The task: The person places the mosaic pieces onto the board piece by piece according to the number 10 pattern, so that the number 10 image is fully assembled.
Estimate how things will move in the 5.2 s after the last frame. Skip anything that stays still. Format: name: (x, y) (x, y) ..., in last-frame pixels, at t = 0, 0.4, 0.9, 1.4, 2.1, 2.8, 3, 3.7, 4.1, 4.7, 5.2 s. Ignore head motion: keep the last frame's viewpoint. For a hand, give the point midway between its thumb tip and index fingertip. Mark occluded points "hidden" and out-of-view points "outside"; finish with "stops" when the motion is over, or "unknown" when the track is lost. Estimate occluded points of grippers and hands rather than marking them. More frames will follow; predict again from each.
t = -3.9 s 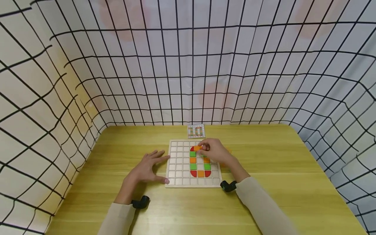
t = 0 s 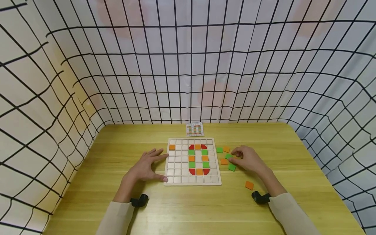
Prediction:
green square tile: (228, 157) (228, 156) (224, 151) (205, 145) (181, 146) stops
right hand: (233, 157) (233, 157) (229, 153) (211, 147) (186, 147) (184, 147) (184, 146) (205, 147) (222, 149) (238, 157) (239, 160)

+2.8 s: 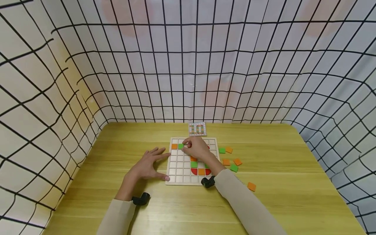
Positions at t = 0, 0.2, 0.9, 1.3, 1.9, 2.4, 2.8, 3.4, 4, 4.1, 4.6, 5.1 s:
orange square tile: (238, 162) (238, 162) (238, 162) (238, 162) (238, 162) (237, 162) (237, 161) (230, 154) (201, 148) (196, 148) (182, 151) (180, 152)
right hand: (186, 146) (187, 146) (208, 147) (224, 149) (240, 158) (241, 161) (241, 161) (233, 154) (205, 149) (200, 149) (186, 151) (185, 152)

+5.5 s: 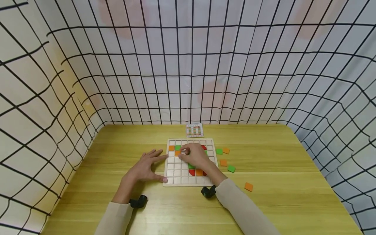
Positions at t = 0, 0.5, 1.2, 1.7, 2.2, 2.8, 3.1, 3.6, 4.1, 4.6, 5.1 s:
green square tile: (231, 169) (231, 169) (231, 169) (232, 169) (232, 168) (229, 163) (221, 159) (198, 156) (181, 159) (177, 159) (178, 159)
right hand: (183, 153) (200, 152) (224, 157) (230, 164) (236, 169) (233, 164) (225, 160) (201, 157) (185, 159) stops

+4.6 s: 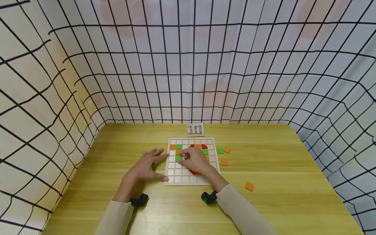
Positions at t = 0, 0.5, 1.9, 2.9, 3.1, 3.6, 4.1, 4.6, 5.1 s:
orange square tile: (227, 150) (227, 150) (227, 150) (227, 150) (224, 150) (207, 153) (187, 160) (178, 165) (178, 165)
right hand: (182, 159) (185, 157) (229, 149) (231, 151) (228, 151) (211, 154) (192, 161) (184, 165) (184, 165)

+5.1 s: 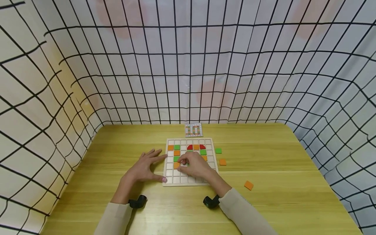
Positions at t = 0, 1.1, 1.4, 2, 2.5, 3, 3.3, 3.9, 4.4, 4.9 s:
green square tile: (219, 151) (219, 151) (219, 151) (219, 151) (218, 151) (217, 151) (209, 155) (186, 167) (178, 172) (176, 172)
right hand: (182, 166) (208, 155) (219, 151) (223, 151) (223, 152) (222, 152) (214, 157) (191, 167) (183, 173) (181, 173)

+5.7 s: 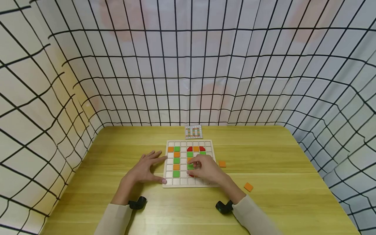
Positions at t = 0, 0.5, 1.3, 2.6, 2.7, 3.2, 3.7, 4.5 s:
orange square tile: (222, 164) (222, 164) (223, 164) (207, 161) (202, 161) (177, 168) (170, 173) (169, 174)
right hand: (191, 169) (212, 162) (227, 164) (212, 162) (207, 162) (182, 168) (174, 173) (174, 174)

